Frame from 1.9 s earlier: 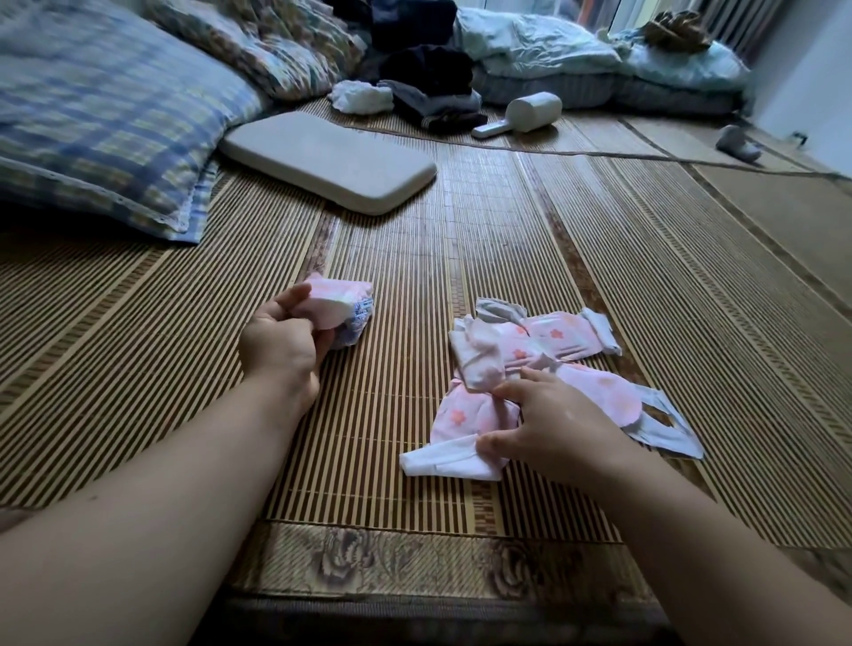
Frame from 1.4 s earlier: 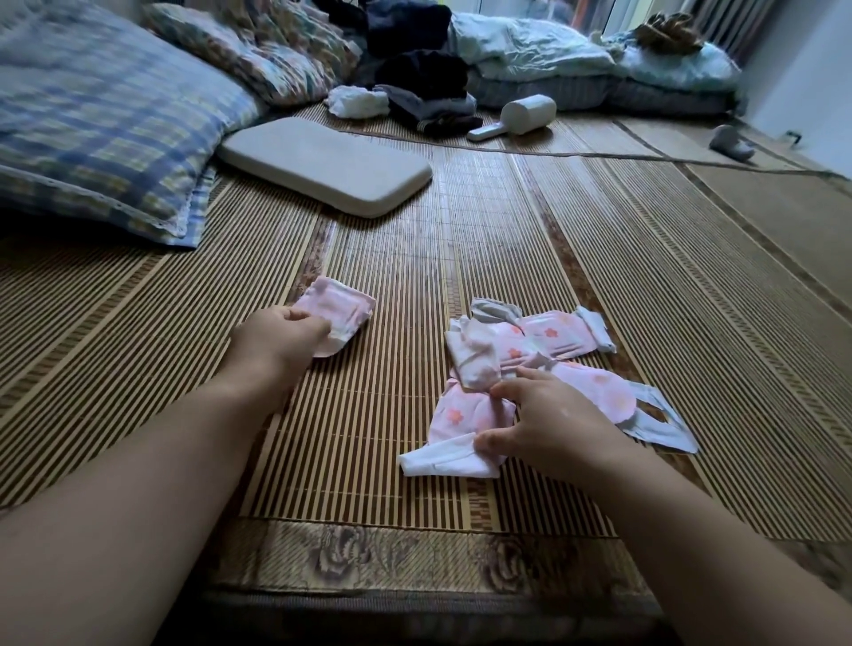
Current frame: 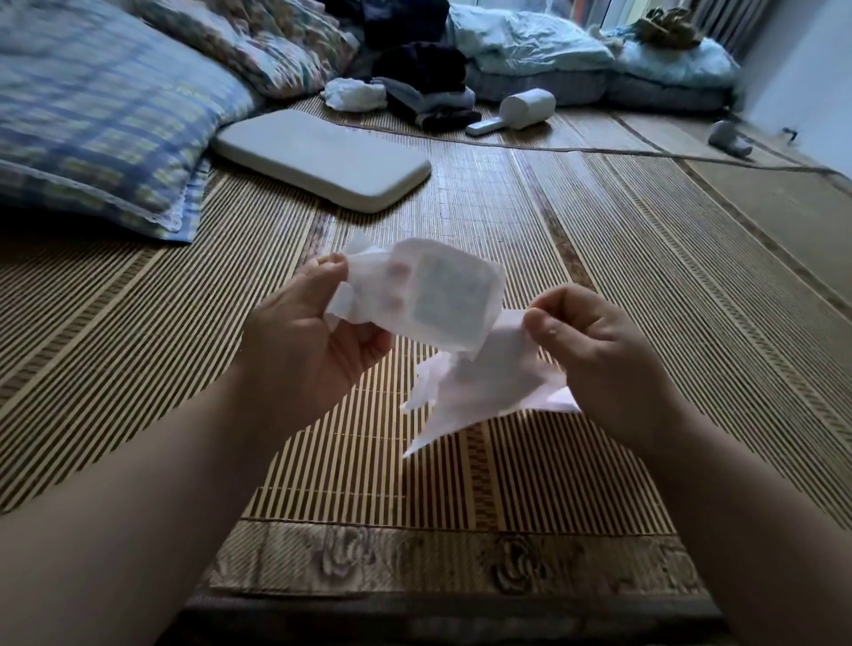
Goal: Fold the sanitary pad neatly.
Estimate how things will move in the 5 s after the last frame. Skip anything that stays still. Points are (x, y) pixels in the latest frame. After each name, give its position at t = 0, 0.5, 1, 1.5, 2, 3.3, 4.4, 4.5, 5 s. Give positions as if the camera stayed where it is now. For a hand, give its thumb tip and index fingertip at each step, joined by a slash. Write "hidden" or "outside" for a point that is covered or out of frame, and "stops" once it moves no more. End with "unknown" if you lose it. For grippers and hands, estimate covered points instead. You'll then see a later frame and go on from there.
pink and white sanitary pad: (463, 326) (470, 335) (475, 341) (468, 422) (449, 422) (471, 422) (456, 401) (454, 400) (416, 360)

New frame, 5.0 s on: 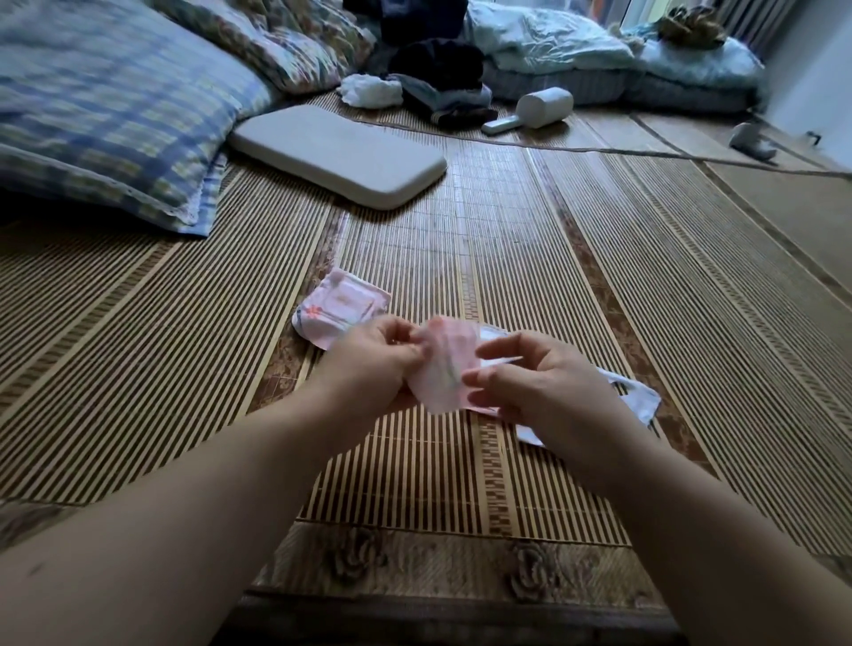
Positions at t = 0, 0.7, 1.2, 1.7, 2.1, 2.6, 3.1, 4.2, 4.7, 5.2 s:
pink and white sanitary pad: (443, 364) (341, 297) (346, 295) (344, 305) stops
pink and white sanitary pad: (631, 398) (552, 417) (554, 418) (555, 417) (544, 408) (533, 437) (545, 417) (489, 429) (459, 444) (453, 439)
left hand: (424, 343)/(435, 341) (315, 316)/(312, 297) (324, 308)/(320, 297) (423, 331)/(416, 301) (512, 410)/(511, 335) (492, 346)/(485, 301) (463, 382)/(498, 344) (336, 347)/(356, 330) (318, 358)/(336, 344) (346, 346)/(356, 331)
right hand: (471, 377)/(467, 361) (531, 439)/(535, 367) (533, 436)/(540, 365) (538, 412)/(546, 381) (527, 394)/(546, 391) (527, 444)/(488, 323) (553, 423)/(520, 330) (555, 450)/(539, 422) (605, 424)/(607, 429) (476, 376)/(483, 401)

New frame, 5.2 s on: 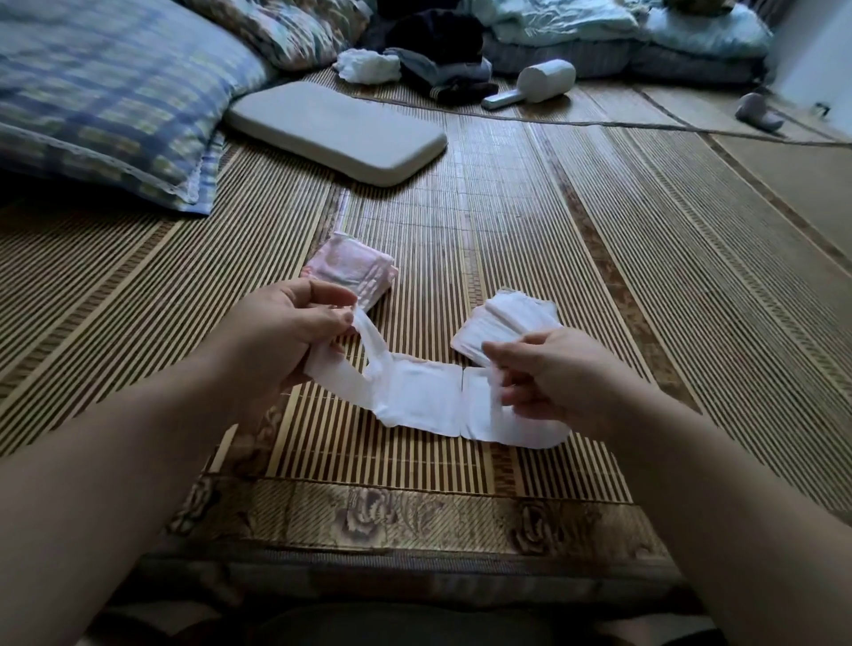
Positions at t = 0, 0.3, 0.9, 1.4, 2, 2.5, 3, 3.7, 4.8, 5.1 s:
pink and white sanitary pad: (459, 401) (460, 403) (470, 417) (464, 403) (473, 367) (452, 385) (364, 243) (344, 262) stops
pink and white sanitary pad: (503, 324) (503, 324) (503, 324) (503, 324) (503, 324) (503, 324) (503, 324) (503, 324) (467, 364) (467, 364)
left hand: (351, 315)/(361, 301) (424, 327)/(433, 321) (460, 365)/(491, 341) (403, 386)/(363, 388) (450, 357)/(444, 353) (458, 343)/(449, 361) (339, 273)/(347, 249) (350, 286)/(348, 273) (456, 362)/(477, 342) (439, 367)/(479, 353)
right hand: (480, 344)/(487, 368) (485, 345)/(477, 376) (492, 372)/(478, 374) (533, 423)/(559, 424) (495, 344)/(496, 329) (471, 350)/(440, 346) (507, 327)/(491, 319) (516, 334)/(513, 324) (474, 344)/(482, 315) (502, 389)/(487, 361)

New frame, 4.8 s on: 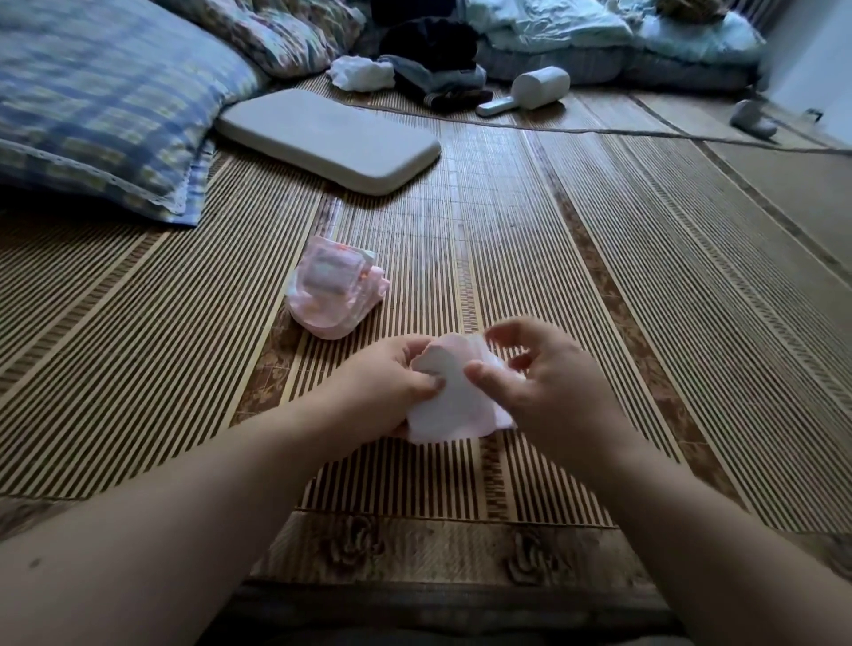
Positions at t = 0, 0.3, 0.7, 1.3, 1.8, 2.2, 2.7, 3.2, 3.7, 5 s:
pink and white sanitary pad: (454, 389) (455, 391) (458, 415) (518, 358) (524, 344) (499, 402) (484, 404) (480, 408) (503, 405) (466, 386)
left hand: (445, 381)/(467, 360) (428, 387)/(469, 374) (426, 398)/(471, 384) (499, 405)/(513, 341) (412, 392)/(415, 386) (369, 391)/(364, 392) (373, 354)/(365, 367) (465, 347)/(464, 371) (430, 391)/(405, 387) (460, 385)/(479, 387)
right hand: (464, 364)/(472, 332) (493, 410)/(477, 379) (477, 422)/(489, 404) (508, 288)/(532, 303) (678, 262)/(630, 276) (630, 378)/(633, 384) (535, 347)/(547, 358) (518, 350)/(503, 375) (551, 393)/(573, 372) (445, 370)/(448, 378)

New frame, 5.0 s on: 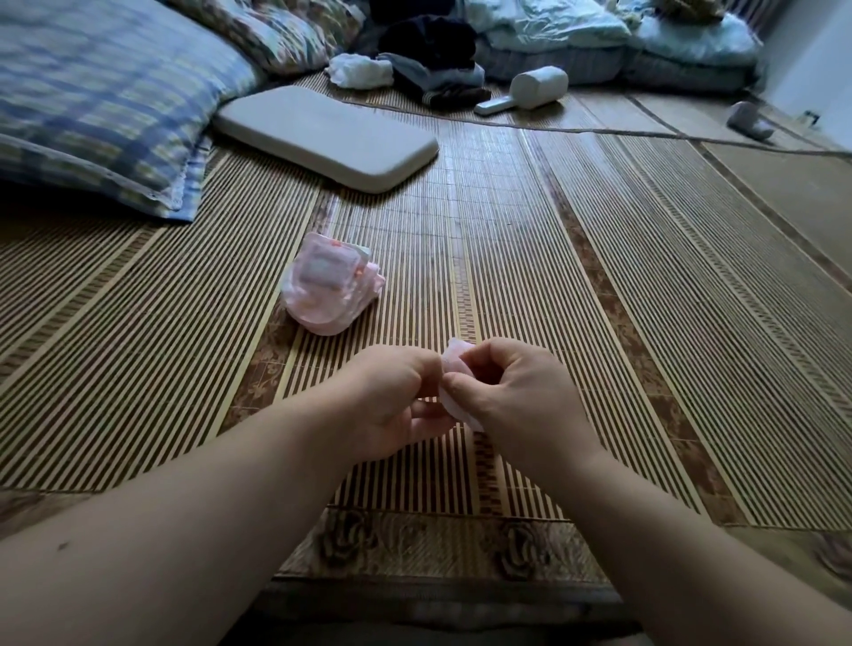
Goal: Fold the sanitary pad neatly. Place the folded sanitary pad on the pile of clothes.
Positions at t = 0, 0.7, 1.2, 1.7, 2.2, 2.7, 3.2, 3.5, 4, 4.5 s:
pink and white sanitary pad: (459, 380) (473, 310) (446, 307) (333, 273) hidden hidden hidden hidden hidden hidden
stack of folded pads: hidden hidden hidden hidden (345, 284) (361, 279) (472, 362) (479, 382) (464, 357) (454, 352)
left hand: (456, 381)/(474, 383) (446, 334)/(457, 308) (418, 305)/(419, 300) (307, 276)/(307, 255) (364, 262)/(343, 262) (395, 271)/(390, 271) (465, 386)/(473, 324) (486, 422)/(491, 333) (462, 403)/(455, 307) (448, 383)/(428, 319)
right hand: (440, 366)/(444, 373) (497, 321)/(516, 311) (486, 299)/(482, 284) (477, 308)/(470, 297) (473, 317)/(466, 305) (478, 318)/(473, 307) (479, 374)/(487, 290) (453, 426)/(468, 294) (467, 417)/(481, 280) (447, 388)/(482, 279)

